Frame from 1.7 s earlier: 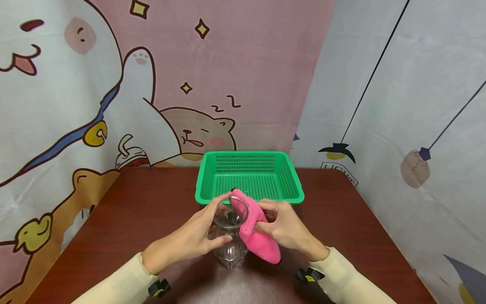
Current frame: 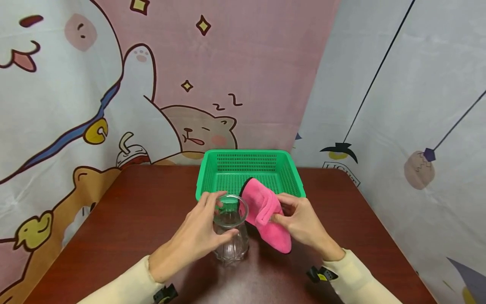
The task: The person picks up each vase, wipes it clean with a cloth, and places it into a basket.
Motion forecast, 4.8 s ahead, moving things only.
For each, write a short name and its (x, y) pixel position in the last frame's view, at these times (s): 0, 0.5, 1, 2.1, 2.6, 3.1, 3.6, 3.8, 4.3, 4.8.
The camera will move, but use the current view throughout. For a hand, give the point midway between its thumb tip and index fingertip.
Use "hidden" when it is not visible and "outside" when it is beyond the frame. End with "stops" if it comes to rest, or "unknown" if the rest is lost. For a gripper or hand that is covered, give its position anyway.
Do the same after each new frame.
pink cloth: (266, 215) (266, 217) (264, 222) (257, 229) (254, 231) (252, 232) (252, 237) (253, 239) (256, 247) (260, 253)
right hand: (271, 209) (269, 211) (265, 217) (254, 218) (250, 223) (250, 223) (249, 227) (252, 230) (256, 237) (260, 243)

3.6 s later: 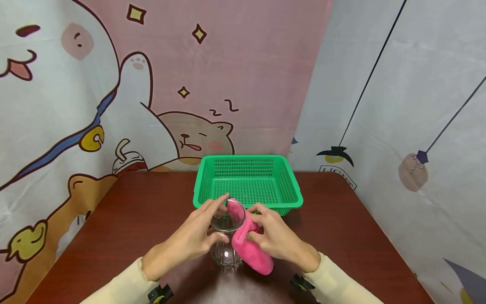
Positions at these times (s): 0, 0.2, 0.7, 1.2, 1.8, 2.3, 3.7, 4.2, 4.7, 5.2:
pink cloth: (250, 241) (251, 244) (254, 252) (258, 258) (258, 258) (258, 258) (251, 235) (250, 234) (249, 237) (251, 247)
right hand: (247, 231) (250, 234) (255, 242) (259, 248) (259, 248) (255, 247) (251, 223) (247, 224) (248, 229) (250, 240)

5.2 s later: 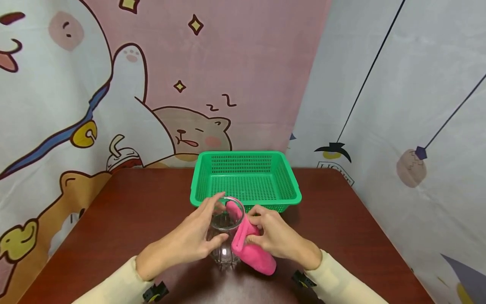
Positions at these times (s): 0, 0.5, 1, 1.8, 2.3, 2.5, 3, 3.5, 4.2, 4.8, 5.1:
pink cloth: (250, 245) (256, 256) (258, 259) (256, 256) (253, 247) (252, 241) (249, 232) (249, 231) (249, 232) (251, 244) (253, 248)
right hand: (249, 238) (250, 248) (255, 250) (250, 243) (251, 234) (249, 232) (248, 221) (247, 222) (245, 224) (253, 238) (252, 240)

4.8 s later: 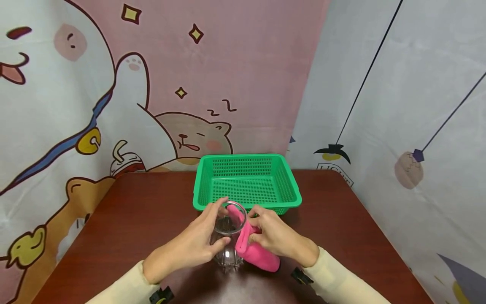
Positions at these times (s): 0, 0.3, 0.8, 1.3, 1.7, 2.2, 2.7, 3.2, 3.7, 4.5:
pink cloth: (253, 246) (255, 250) (258, 255) (260, 258) (259, 258) (258, 257) (255, 250) (253, 247) (252, 240) (253, 229)
right hand: (254, 241) (254, 242) (255, 246) (256, 249) (252, 247) (251, 245) (251, 243) (248, 236) (248, 227) (248, 216)

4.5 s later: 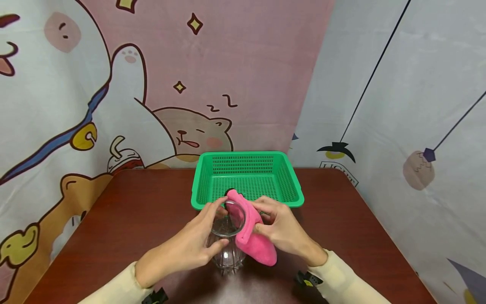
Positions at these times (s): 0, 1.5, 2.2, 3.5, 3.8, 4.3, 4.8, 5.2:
pink cloth: (253, 231) (250, 233) (250, 238) (258, 252) (259, 255) (260, 256) (259, 255) (256, 250)
right hand: (248, 217) (247, 225) (247, 231) (252, 243) (252, 242) (252, 244) (250, 241) (251, 239)

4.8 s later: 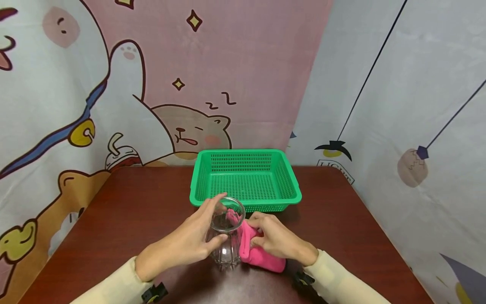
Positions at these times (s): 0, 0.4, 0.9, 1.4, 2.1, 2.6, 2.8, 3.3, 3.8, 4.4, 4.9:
pink cloth: (257, 251) (255, 246) (252, 239) (251, 233) (255, 225) (260, 220) (260, 219) (260, 220) (260, 220) (257, 221) (256, 225)
right hand: (249, 237) (249, 235) (247, 226) (246, 218) (251, 213) (260, 212) (263, 211) (262, 212) (263, 212) (259, 212) (254, 215)

